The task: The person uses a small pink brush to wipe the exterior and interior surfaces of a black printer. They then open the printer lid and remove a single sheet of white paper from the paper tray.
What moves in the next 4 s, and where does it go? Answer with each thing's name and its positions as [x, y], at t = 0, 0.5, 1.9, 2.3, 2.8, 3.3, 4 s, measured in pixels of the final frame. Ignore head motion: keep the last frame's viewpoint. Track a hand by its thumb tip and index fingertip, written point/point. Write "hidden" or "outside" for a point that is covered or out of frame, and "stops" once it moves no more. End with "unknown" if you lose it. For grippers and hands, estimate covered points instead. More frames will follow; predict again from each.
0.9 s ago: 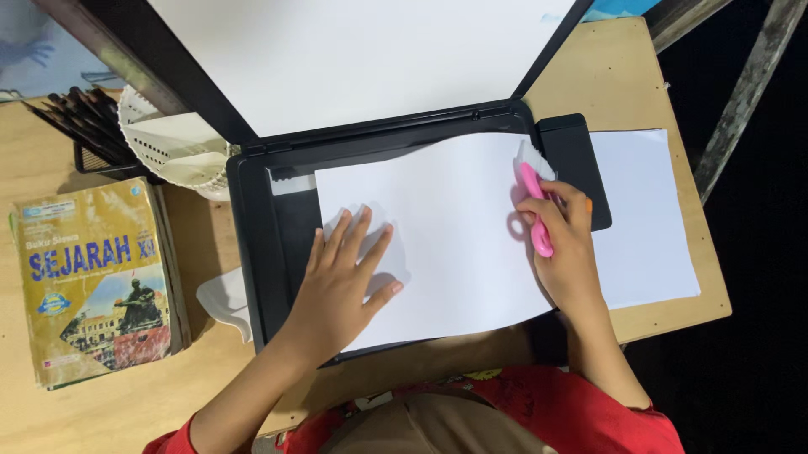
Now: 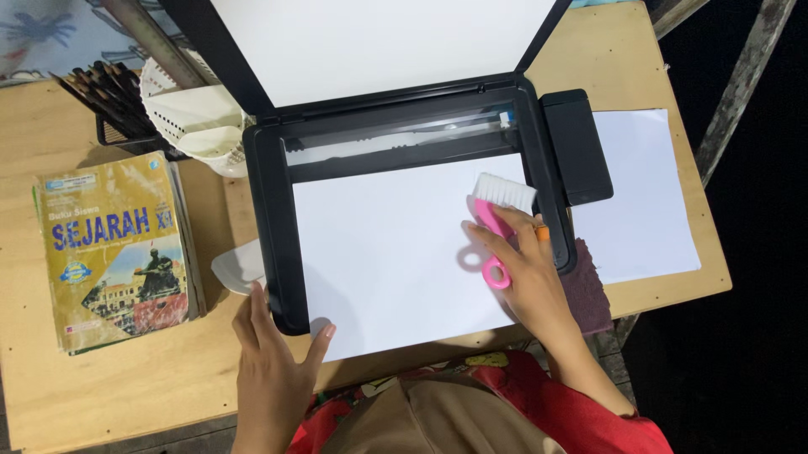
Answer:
white sheet of paper: [412, 257] [390, 271] [243, 313] [127, 301] [100, 300] [102, 297] [100, 280]
small pink brush with white bristles: [496, 224] [512, 259] [375, 257] [110, 204] outside outside [145, 197]
left hand: [330, 330]/[252, 285] [291, 342]/[262, 321] outside/[70, 424] outside/[61, 446] [123, 407]/[97, 406] [133, 377]/[118, 381] [151, 371]/[110, 383]
right hand: [485, 268]/[469, 231] [502, 273]/[492, 256] [351, 288]/[374, 266] [141, 236]/[93, 247] outside outside [156, 207]/[135, 168]

